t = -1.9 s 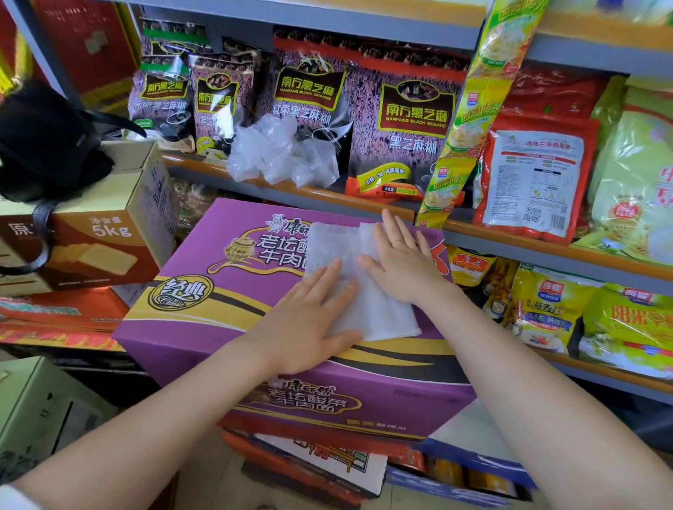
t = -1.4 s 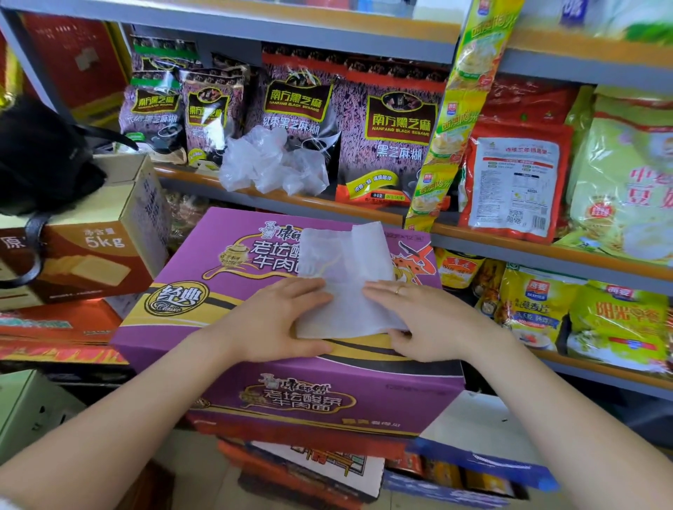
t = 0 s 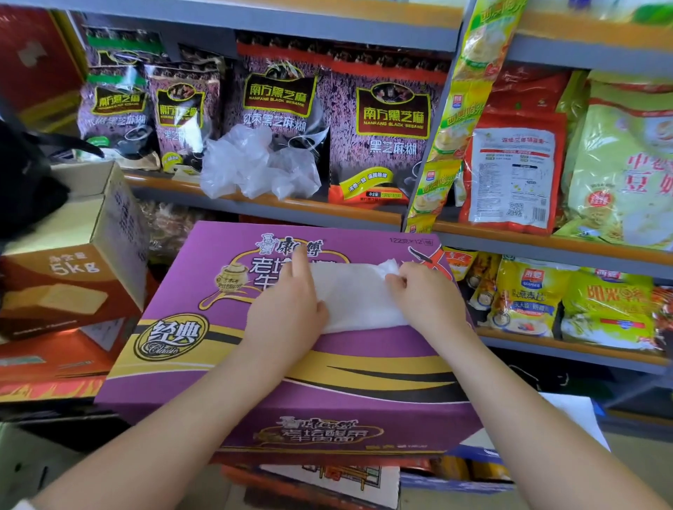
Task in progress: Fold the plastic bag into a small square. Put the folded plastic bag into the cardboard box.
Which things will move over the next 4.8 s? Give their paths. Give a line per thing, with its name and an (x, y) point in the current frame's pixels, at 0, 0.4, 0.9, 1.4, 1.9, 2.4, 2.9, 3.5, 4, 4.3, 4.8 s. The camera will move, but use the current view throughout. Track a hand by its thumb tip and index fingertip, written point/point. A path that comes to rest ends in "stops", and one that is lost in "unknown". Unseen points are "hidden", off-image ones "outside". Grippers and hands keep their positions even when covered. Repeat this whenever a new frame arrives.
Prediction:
folded translucent white plastic bag: (357, 297) (367, 297) (353, 297) (349, 299) (362, 304) (365, 332) (521, 384) (529, 383) hidden hidden hidden
left hand: (307, 296)/(302, 248) (352, 297)/(358, 276) (367, 317)/(346, 259) (369, 312)/(333, 251) (370, 317)/(358, 263) (352, 378)/(362, 294) (505, 404)/(524, 365) (497, 367)/(494, 359) (469, 382)/(463, 382) (481, 378)/(476, 374) (583, 332)/(553, 315)
right hand: (396, 269)/(408, 289) (394, 270)/(404, 285) (360, 282)/(352, 259) (368, 283)/(370, 251) (376, 284)/(374, 251) (378, 346)/(370, 285) (529, 388)/(502, 356) (548, 377)/(543, 381) (480, 422)/(481, 429) (497, 412)/(499, 417) (549, 310)/(559, 318)

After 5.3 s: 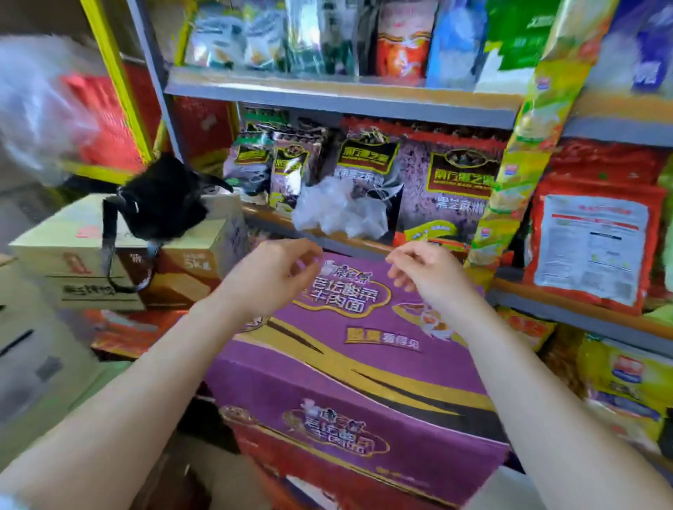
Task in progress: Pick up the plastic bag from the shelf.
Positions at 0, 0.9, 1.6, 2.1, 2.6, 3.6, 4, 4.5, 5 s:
translucent plastic bag with handles: (354, 213) (345, 208) (363, 223) (381, 219) (326, 214) (403, 301) (421, 323) (415, 349) (410, 373)
crumpled translucent plastic bag: (324, 200) (324, 200) (332, 214) (353, 219) (348, 210) stops
left hand: (318, 264)/(321, 257) (304, 217)/(311, 206) (319, 229)/(329, 208) (350, 231)/(351, 233) (324, 201)/(338, 192) (361, 319)/(369, 305) (379, 291)/(369, 316) (353, 282)/(346, 298) (414, 340)/(418, 339)
right hand: (391, 256)/(386, 265) (360, 210)/(363, 214) (388, 206)/(387, 214) (399, 196)/(397, 203) (336, 207)/(350, 213) (496, 274)/(481, 276) (411, 352)/(431, 310) (532, 334)/(516, 359) (447, 312)/(445, 294)

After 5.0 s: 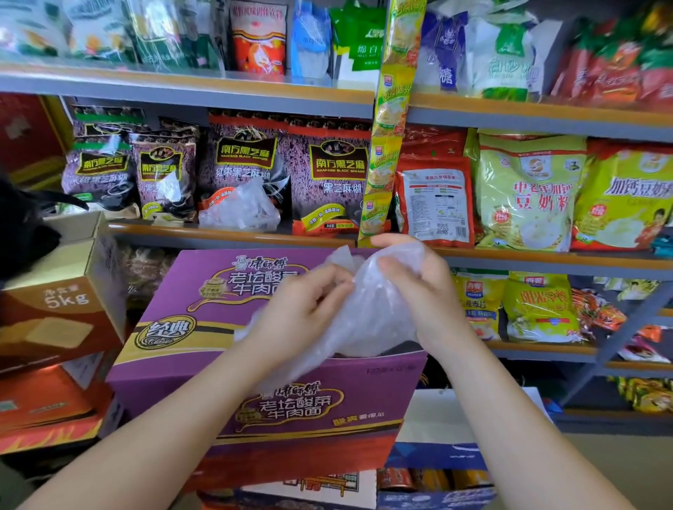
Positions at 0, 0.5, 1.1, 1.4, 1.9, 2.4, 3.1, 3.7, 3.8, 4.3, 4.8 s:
translucent plastic bag with handles: (360, 310) (359, 409) (357, 408) (352, 417) (307, 406) (316, 396) (336, 412) (304, 285) (292, 272) (311, 239) (303, 248)
left hand: (355, 285)/(355, 286) (310, 305)/(309, 325) (298, 294)/(293, 288) (347, 315)/(321, 323) (312, 327)/(294, 328) (297, 323)/(285, 319) (304, 345)/(271, 345) (224, 206)/(221, 216) (237, 230)/(242, 243) (239, 241)/(241, 251) (185, 270)/(202, 266)
right hand: (374, 256)/(369, 243) (350, 331)/(328, 316) (383, 330)/(411, 335) (379, 347)/(360, 324) (424, 296)/(419, 301) (427, 278)/(411, 283) (342, 313)/(375, 326) (321, 215)/(326, 223) (315, 223)/(319, 210) (280, 255)/(273, 244) (315, 269)/(304, 256)

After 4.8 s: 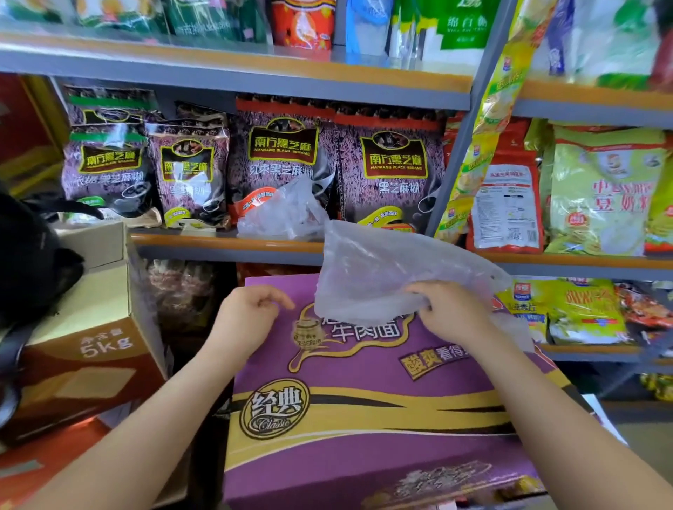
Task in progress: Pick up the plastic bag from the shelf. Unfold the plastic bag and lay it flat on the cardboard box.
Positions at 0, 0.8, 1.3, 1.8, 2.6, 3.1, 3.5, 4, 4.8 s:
translucent plastic bag with handles: (400, 273) (406, 306) (445, 324) (457, 326) (404, 355) (371, 355) (360, 354) (375, 355) (375, 349)
left hand: (266, 310)/(291, 306) (405, 308)/(389, 316) (415, 364)/(397, 346) (382, 390)/(406, 344) (355, 377)/(346, 347) (355, 383)/(297, 301) (320, 387)/(283, 296) (327, 305)/(297, 277) (366, 318)/(335, 276)
right hand: (420, 300)/(398, 282) (503, 325)/(501, 339) (551, 325)/(545, 299) (541, 345)/(518, 301) (430, 340)/(401, 327) (339, 285)/(333, 272) (263, 279)/(269, 277) (323, 267)/(338, 270) (363, 286)/(356, 261)

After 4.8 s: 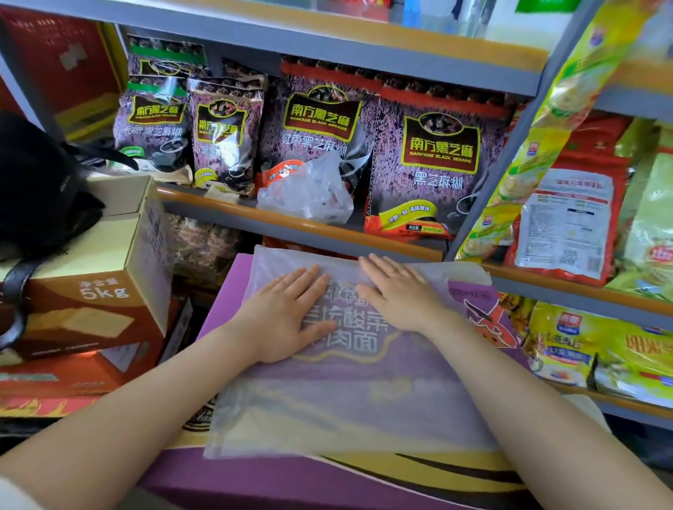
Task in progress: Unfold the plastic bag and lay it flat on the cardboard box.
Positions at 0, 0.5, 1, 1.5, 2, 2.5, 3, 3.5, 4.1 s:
translucent plastic bag with handles: (352, 358) (356, 349) (365, 368) (312, 433) (330, 425) (353, 387) (358, 415) (362, 407) (354, 366)
left hand: (333, 327)/(328, 269) (341, 386)/(332, 360) (253, 445)/(265, 382) (189, 422)/(203, 407) (212, 407)/(174, 449) (248, 343)/(224, 369) (209, 449)/(229, 423) (261, 416)/(259, 395) (288, 416)/(266, 315)
right hand: (359, 285)/(360, 256) (336, 410)/(327, 367) (375, 376)/(388, 400) (362, 424)/(399, 477) (323, 360)/(342, 374) (357, 320)/(353, 330) (338, 343)/(347, 341) (320, 349)/(337, 342) (357, 301)/(367, 300)

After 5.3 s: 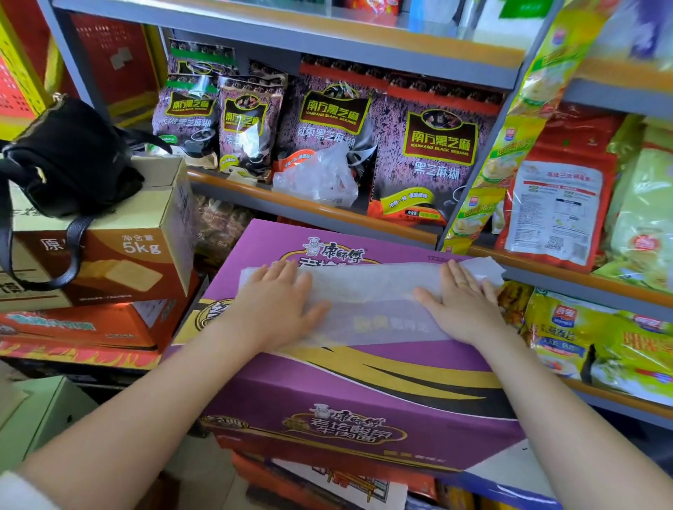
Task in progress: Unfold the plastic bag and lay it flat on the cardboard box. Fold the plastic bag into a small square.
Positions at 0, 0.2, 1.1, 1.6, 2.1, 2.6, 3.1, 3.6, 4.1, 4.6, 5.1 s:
translucent plastic bag with handles: (363, 303) (350, 304) (360, 309) (386, 319) (335, 350) (311, 354) (326, 334) (325, 335) (326, 337) (332, 298) (335, 293)
left hand: (336, 303)/(318, 273) (421, 311)/(403, 270) (488, 368)/(466, 299) (433, 433)/(423, 323) (292, 390)/(344, 405) (300, 390)/(308, 398) (292, 332)/(291, 309) (285, 326)/(279, 331) (302, 263)/(292, 250) (316, 241)/(309, 220) (349, 330)/(371, 302)
right hand: (419, 284)/(440, 263) (482, 255)/(491, 254) (506, 349)/(503, 323) (508, 331)/(470, 306) (442, 392)/(392, 328) (359, 438)/(336, 395) (360, 322)/(361, 332) (366, 288)/(376, 293) (364, 283)/(359, 267) (367, 250)/(362, 247) (369, 245)/(377, 254)

